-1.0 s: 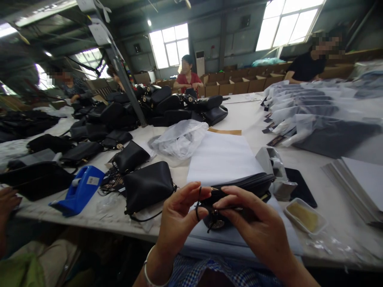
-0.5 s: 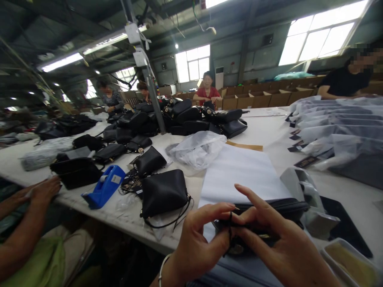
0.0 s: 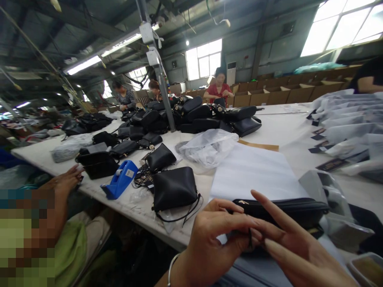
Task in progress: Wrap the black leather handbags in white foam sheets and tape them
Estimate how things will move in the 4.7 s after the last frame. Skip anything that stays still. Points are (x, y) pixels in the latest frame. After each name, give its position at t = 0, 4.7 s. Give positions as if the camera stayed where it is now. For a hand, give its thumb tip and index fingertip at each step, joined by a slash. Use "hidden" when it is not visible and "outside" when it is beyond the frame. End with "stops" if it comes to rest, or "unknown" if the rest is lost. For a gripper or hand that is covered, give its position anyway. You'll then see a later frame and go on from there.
black leather handbag with round charm: (278, 217) (152, 146)
left hand: (253, 235)/(264, 227) (167, 179)/(160, 171)
right hand: (264, 230)/(252, 193) (234, 218)/(225, 209)

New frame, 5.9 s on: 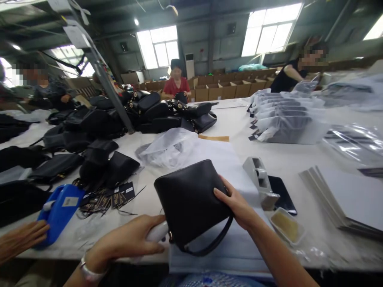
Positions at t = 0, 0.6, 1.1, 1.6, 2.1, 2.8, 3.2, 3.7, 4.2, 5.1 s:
black leather handbag with loop strap: (191, 199) (213, 184) (212, 177) stops
white foam sheet: (212, 211) (212, 211) (212, 211) (212, 211) (212, 211) (209, 181) (211, 180) (213, 195) (213, 201) (214, 202)
left hand: (163, 244)/(175, 216) (182, 200)/(189, 191) (208, 187)/(209, 170) (215, 190)/(214, 174) (212, 190)/(215, 173) (214, 193)/(213, 176) (207, 188)/(212, 171) (202, 160)/(206, 162) (185, 168)/(196, 159) (213, 199)/(218, 182)
right hand: (214, 187)/(214, 173) (232, 181)/(234, 173) (231, 181)/(233, 173) (283, 227)/(282, 216) (245, 161)/(246, 161) (215, 146)/(214, 147) (218, 143)/(216, 144) (227, 173)/(221, 165) (235, 177)/(227, 177) (240, 188)/(232, 186)

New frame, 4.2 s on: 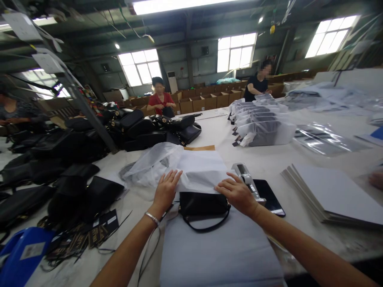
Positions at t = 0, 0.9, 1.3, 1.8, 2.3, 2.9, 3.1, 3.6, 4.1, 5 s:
white foam sheet: (206, 215) (209, 217) (208, 222) (209, 223) (210, 226) (209, 224) (209, 223) (208, 222) (210, 224) (209, 211)
left hand: (171, 186)/(183, 174) (204, 216)/(206, 196) (204, 223)/(207, 204) stops
right hand: (221, 189)/(214, 190) (229, 198)/(220, 197) (235, 269)/(227, 250) (232, 261)/(232, 264) (226, 266)/(226, 266) (228, 255)/(225, 257) (253, 237)/(248, 229) (259, 252)/(257, 249) (229, 281)/(222, 252) (224, 237)/(220, 238)

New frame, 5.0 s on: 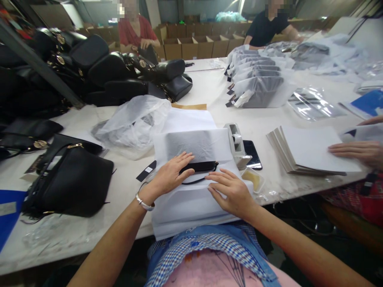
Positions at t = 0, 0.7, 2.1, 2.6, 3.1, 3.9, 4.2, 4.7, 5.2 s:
white foam sheet: (196, 167) (193, 157) (192, 150) stops
strip of clear tape: hidden hidden hidden hidden hidden (256, 161) (248, 155) (203, 137) (205, 136)
left hand: (194, 170)/(195, 157) (185, 164)/(189, 165) (177, 144)/(181, 137) (191, 161)/(198, 149) stops
right hand: (211, 188)/(207, 189) (201, 163)/(199, 161) (200, 146)/(203, 141) (224, 134)/(223, 128) (245, 148)/(241, 152) (252, 167)/(250, 169) (249, 162)/(243, 161) (204, 143)/(207, 141) (231, 128)/(231, 125)

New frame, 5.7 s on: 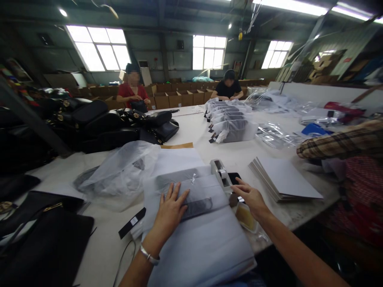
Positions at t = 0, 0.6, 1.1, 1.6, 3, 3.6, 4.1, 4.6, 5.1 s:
black leather handbag with loop strap: (183, 194) (183, 194) (183, 194) (183, 194) (178, 172) (222, 135) hidden hidden hidden
black leather handbag with gold zipper: (45, 246) (45, 246) (45, 246) (45, 246) (45, 246) (45, 246) (45, 246) (36, 270) outside
white foam sheet: (184, 195) (184, 195) (184, 196) (186, 197) (178, 173) (221, 137) hidden hidden hidden
strip of clear tape: hidden (242, 196) (230, 193) (171, 182) hidden hidden hidden hidden hidden
left hand: (182, 205)/(189, 191) (182, 205)/(189, 191) (175, 196)/(181, 183) (166, 192)/(165, 173) (150, 183)/(148, 176) (180, 171)/(177, 161) (117, 203)/(117, 190) (23, 267)/(6, 260) outside
right hand: (232, 187)/(231, 188) (237, 201)/(236, 205) (233, 201)/(227, 201) (174, 188)/(177, 186) (184, 180)/(177, 163) (234, 137)/(230, 128) unknown

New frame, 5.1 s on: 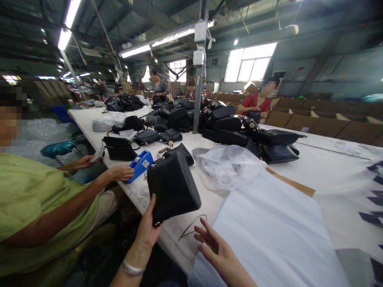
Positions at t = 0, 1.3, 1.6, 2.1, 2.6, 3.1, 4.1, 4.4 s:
black leather handbag with gold zipper: (174, 189) (276, 242) (271, 232) (279, 237) stops
left hand: (155, 195)/(161, 192) (231, 218)/(226, 208) (226, 214)/(219, 212) (275, 255)/(282, 239) (266, 243)/(280, 234) (254, 238)/(279, 234) (264, 228)/(275, 223) (261, 228)/(274, 225)
right hand: (202, 245)/(198, 218) (318, 259)/(320, 250) (311, 251)/(317, 244) outside outside (284, 194)/(289, 190) (308, 202)/(301, 201) (309, 197)/(302, 196)

